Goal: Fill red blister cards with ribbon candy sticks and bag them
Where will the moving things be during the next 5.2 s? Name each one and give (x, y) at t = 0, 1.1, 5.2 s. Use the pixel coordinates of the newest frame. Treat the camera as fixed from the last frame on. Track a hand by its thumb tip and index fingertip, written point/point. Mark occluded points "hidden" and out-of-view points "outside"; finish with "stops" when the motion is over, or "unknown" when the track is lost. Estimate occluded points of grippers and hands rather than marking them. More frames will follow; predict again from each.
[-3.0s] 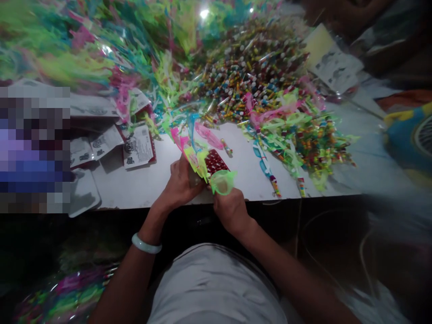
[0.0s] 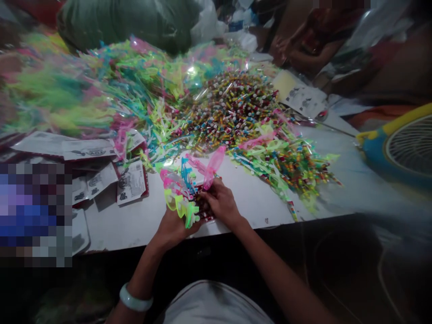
pink-topped candy stick: (213, 169) (186, 188) (186, 190)
left hand: (203, 219)/(203, 204) (200, 218)/(199, 212) (202, 219)/(202, 211)
right hand: (200, 193)/(202, 189) (257, 180)/(255, 183) (228, 188)/(227, 187)

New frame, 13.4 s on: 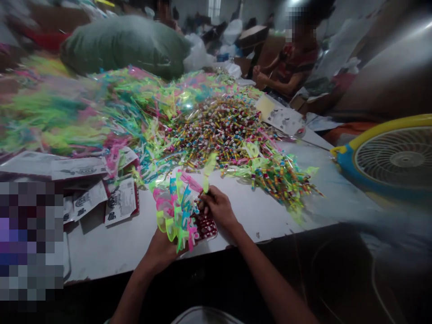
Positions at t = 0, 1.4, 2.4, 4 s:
lime-topped candy stick: hidden hidden (236, 193) (220, 205)
right hand: (202, 196)/(204, 198) (216, 204)/(214, 210) (227, 203)/(224, 201) (210, 225)/(204, 223)

